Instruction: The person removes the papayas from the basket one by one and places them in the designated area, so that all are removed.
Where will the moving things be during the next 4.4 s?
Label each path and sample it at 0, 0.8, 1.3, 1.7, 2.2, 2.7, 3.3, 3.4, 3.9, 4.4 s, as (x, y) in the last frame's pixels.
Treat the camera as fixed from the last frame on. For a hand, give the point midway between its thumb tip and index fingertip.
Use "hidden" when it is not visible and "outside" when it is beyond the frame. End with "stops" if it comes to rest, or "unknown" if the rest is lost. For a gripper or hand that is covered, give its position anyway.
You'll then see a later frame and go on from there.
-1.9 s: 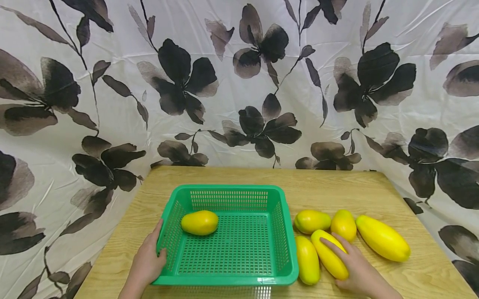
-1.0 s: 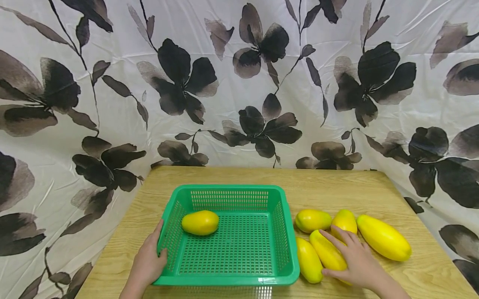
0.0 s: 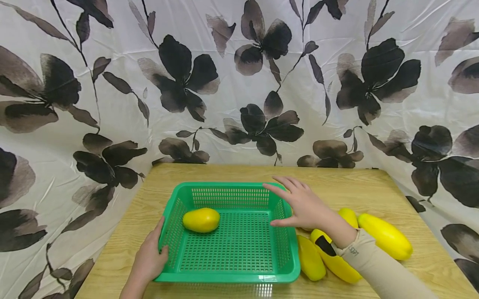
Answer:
right hand: (260, 203) (215, 202) (189, 219) (181, 226) (179, 229) (182, 223) (183, 222) (183, 222) (187, 224) (193, 218)

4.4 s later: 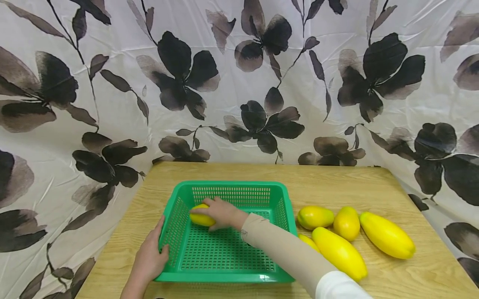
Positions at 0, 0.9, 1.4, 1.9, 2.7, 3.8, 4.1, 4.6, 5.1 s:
small yellow papaya: (207, 215) (215, 210) (224, 207) (240, 203) (276, 204) (339, 213) (358, 218) (376, 238) (378, 253)
right hand: (194, 221) (201, 216) (211, 212) (226, 209) (261, 207) (321, 211) (340, 215) (356, 233) (360, 249)

